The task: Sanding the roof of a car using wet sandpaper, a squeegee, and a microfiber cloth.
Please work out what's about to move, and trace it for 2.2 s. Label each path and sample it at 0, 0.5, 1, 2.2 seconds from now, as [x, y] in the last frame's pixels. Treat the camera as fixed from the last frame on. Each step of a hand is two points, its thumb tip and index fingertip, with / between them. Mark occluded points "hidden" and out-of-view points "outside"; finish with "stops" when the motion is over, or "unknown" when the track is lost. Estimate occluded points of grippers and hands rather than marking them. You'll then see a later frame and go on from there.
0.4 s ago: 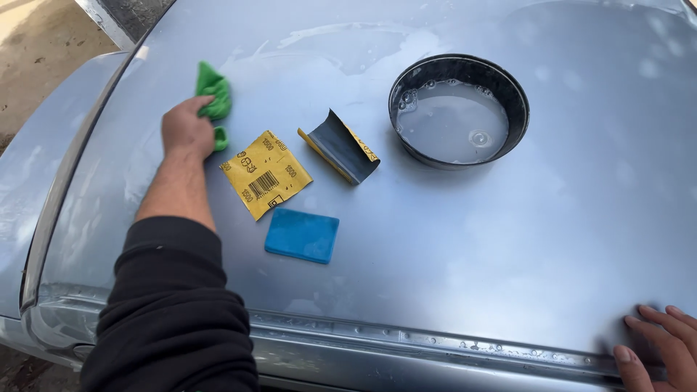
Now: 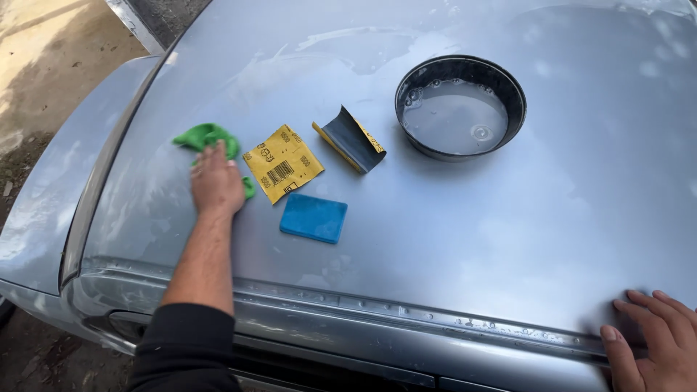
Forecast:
green microfiber cloth: [213, 146] [251, 139] [291, 177] [253, 214]
blue squeegee: [314, 218] [314, 218] [331, 221] [291, 173]
left hand: [231, 162]/[218, 141] [251, 159]/[254, 139] [302, 202]/[301, 179] [255, 214]/[240, 208]

